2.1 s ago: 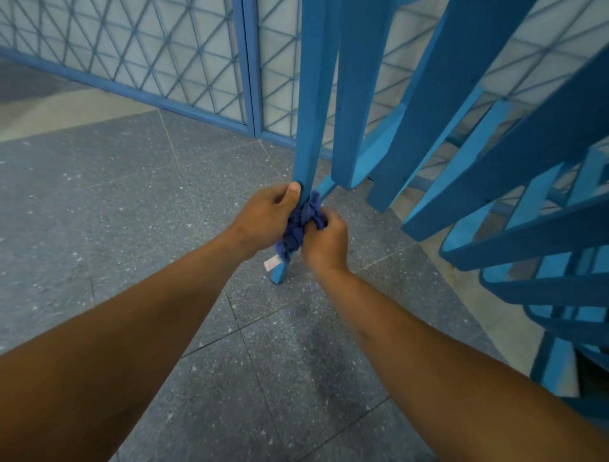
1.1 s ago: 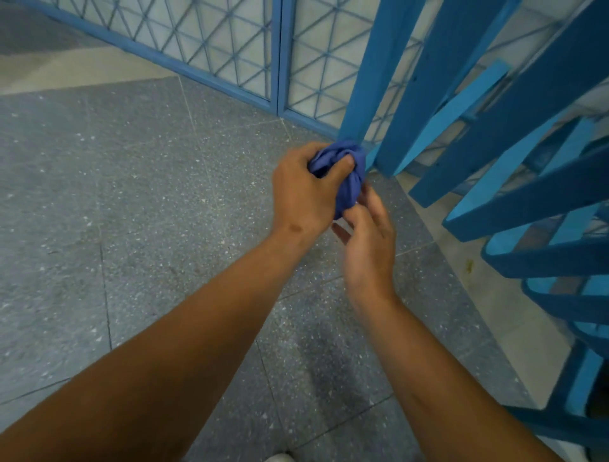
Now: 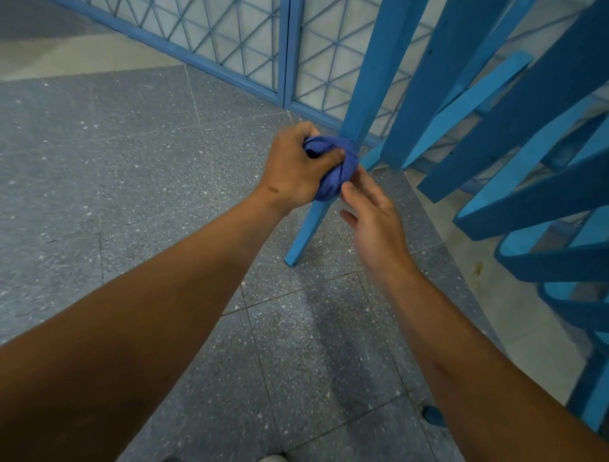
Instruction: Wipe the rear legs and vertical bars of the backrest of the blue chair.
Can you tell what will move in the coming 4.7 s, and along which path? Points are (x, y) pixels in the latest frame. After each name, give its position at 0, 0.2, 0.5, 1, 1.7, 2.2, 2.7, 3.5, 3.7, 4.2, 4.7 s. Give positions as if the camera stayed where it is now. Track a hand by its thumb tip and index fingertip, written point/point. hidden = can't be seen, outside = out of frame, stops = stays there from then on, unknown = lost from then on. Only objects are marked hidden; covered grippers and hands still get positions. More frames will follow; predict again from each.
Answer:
purple-blue cleaning cloth: (333, 165) (322, 190) (327, 180) (309, 223) (327, 192) (294, 241) (301, 230) (297, 235) (306, 219) (300, 281) (326, 240)
left hand: (333, 155)/(320, 156) (327, 181)/(315, 178) (329, 174)/(317, 169) (309, 217)/(299, 219) (327, 187)/(314, 188) (295, 230)/(296, 231) (304, 220)/(298, 224) (302, 225)/(297, 229) (307, 209)/(305, 212) (299, 269)/(300, 270) (296, 223)/(303, 198)
right hand: (343, 184)/(346, 157) (343, 188)/(346, 160) (359, 190)/(345, 160) (335, 219)/(339, 176) (340, 224)/(338, 176) (337, 224)/(341, 178) (332, 225)/(341, 179) (330, 225)/(338, 178) (329, 226)/(337, 179) (308, 280)/(317, 245) (327, 239)/(335, 222)

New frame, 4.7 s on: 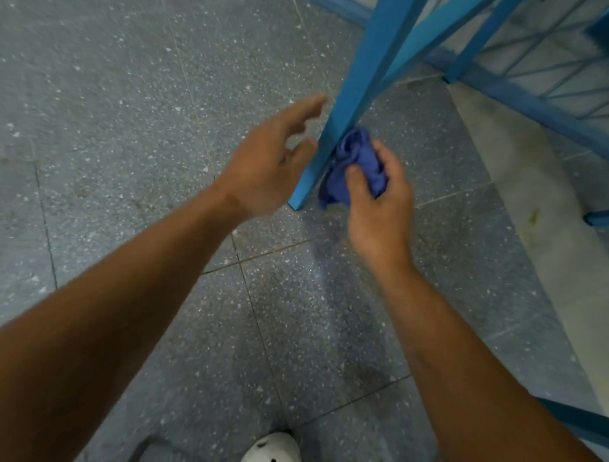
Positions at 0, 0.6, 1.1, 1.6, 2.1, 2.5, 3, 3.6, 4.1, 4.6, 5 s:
purple-blue cleaning cloth: (352, 168) (351, 154) (302, 216) (291, 237) (308, 177) (295, 199) (299, 193) (323, 199) (330, 189) (404, 212) hidden
left hand: (308, 138)/(319, 96) (298, 177)/(336, 120) (290, 183)/(316, 150) (294, 230)/(303, 223) (315, 166)/(312, 161) (297, 187)/(300, 182) (303, 181)/(298, 179) (325, 188)/(314, 191) (325, 171)/(321, 173) (375, 179)/(400, 147) unknown
right hand: (354, 166)/(367, 140) (354, 143)/(362, 137) (309, 205)/(306, 211) (303, 234)/(288, 225) (349, 135)/(355, 105) (346, 117)/(335, 118) (343, 120)/(334, 117) (342, 123)/(330, 126) (343, 134)/(330, 131) (385, 222)/(422, 150) unknown

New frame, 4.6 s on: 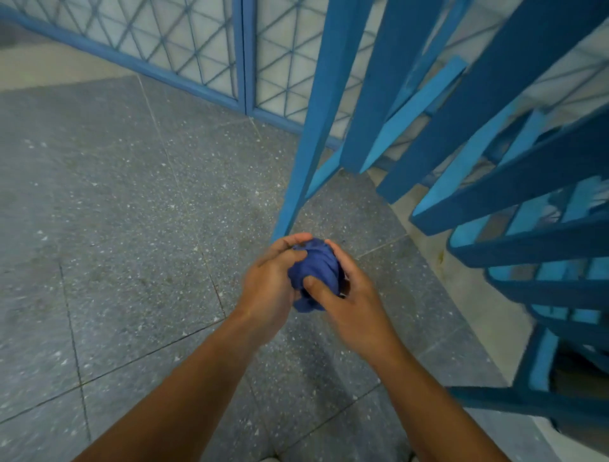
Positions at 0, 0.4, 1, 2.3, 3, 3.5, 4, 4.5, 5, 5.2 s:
purple-blue cleaning cloth: (316, 272) (406, 267) (586, 285) (475, 126) (426, 178) (393, 160) (399, 16) (390, 31) outside (361, 123)
left hand: (300, 257)/(310, 240) (374, 227)/(384, 208) unknown
right hand: (305, 279)/(322, 240) (404, 258)/(454, 202) outside/(575, 230) (534, 67)/(506, 120) (463, 139)/(430, 158) (435, 138)/(373, 152) (566, 32)/outside (564, 32)/outside (536, 80)/outside (497, 122)/(530, 38)

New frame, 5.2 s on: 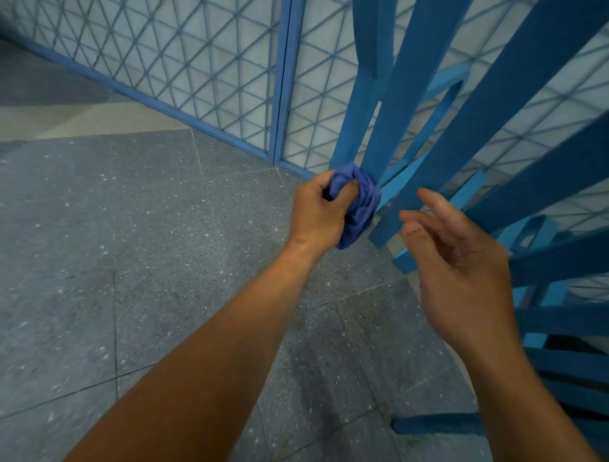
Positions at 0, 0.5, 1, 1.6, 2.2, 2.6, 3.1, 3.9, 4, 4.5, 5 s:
purple-blue cleaning cloth: (355, 202) (360, 191) (349, 210) (345, 227) (367, 254) (377, 240) (373, 247) (397, 267) (402, 265) (400, 258) (412, 295)
left hand: (349, 188)/(353, 194) (351, 176)/(352, 189) (344, 194)/(340, 210) (339, 208)/(338, 205) (364, 243)/(364, 245) (377, 222)/(377, 230) (374, 227)/(375, 236) (394, 239)/(394, 256) (403, 235)/(402, 250) (401, 227)/(403, 241) (403, 258)/(421, 272)
right hand: (409, 221)/(420, 188) (410, 223)/(420, 190) (411, 219)/(418, 188) (415, 306)/(412, 291) (405, 292)/(409, 272) (443, 259)/(437, 248) (437, 258)/(435, 248) (451, 276)/(449, 258) (454, 278)/(454, 259) (452, 269)/(458, 254) (402, 306)/(417, 274)

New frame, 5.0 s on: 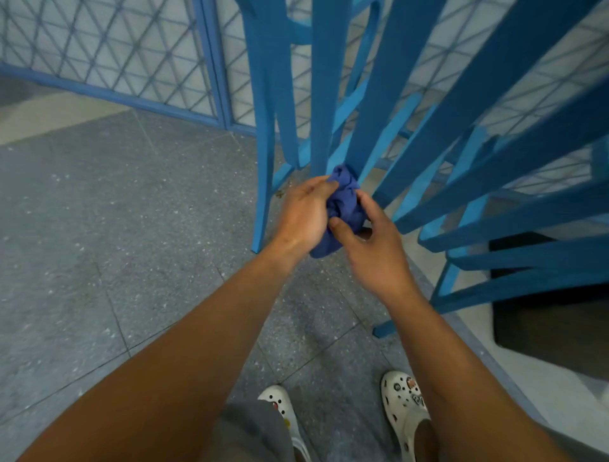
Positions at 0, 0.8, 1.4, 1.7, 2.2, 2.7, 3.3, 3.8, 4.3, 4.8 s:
purple-blue cleaning cloth: (342, 210) (453, 216) (445, 222) (445, 218) (448, 220) (477, 249) (608, 263) outside (479, 267) (411, 196)
left hand: (331, 180)/(345, 188) (455, 151)/(482, 158) (459, 160)/(471, 162) (476, 163)/(472, 160) (466, 174)/(470, 165) (472, 186)/(471, 172) outside/(601, 157) outside/(600, 159) (450, 225)/(450, 208) (397, 128)/(418, 140)
right hand: (333, 220)/(344, 192) (489, 205)/(477, 214) (479, 207)/(455, 224) (473, 200)/(453, 226) (481, 198)/(463, 218) (520, 231)/(505, 245) outside outside (512, 252)/(498, 263) (427, 179)/(412, 197)

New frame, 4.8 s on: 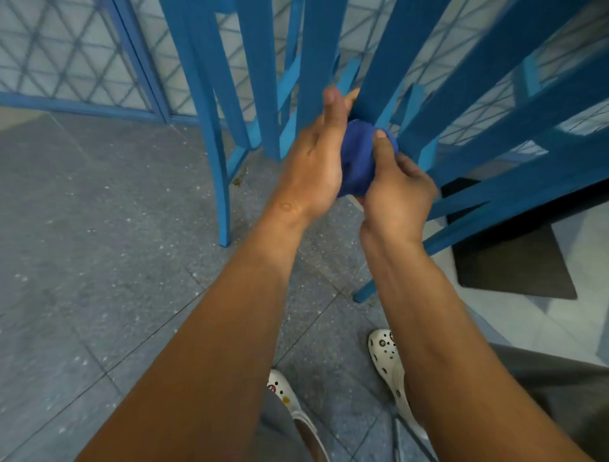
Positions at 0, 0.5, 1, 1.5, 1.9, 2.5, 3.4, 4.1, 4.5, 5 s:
purple-blue cleaning cloth: (362, 155) (359, 150) (350, 162) (330, 190) (307, 152) (305, 157) (305, 149) (306, 199) (387, 211) (431, 190)
left hand: (335, 87)/(359, 100) (320, 94)/(358, 103) (340, 144)/(345, 113) (301, 157)/(311, 139) (283, 104)/(306, 116) (275, 109)/(301, 114) (268, 103)/(305, 114) (280, 193)/(280, 182) (358, 186)/(358, 171) (435, 184)/(432, 163)
right hand: (374, 136)/(362, 156) (380, 128)/(364, 141) (364, 146)/(350, 158) (344, 176)/(339, 186) (316, 138)/(308, 145) (313, 147)/(303, 157) (317, 138)/(308, 143) (314, 184)/(309, 186) (402, 202)/(395, 201) (432, 188)/(421, 182)

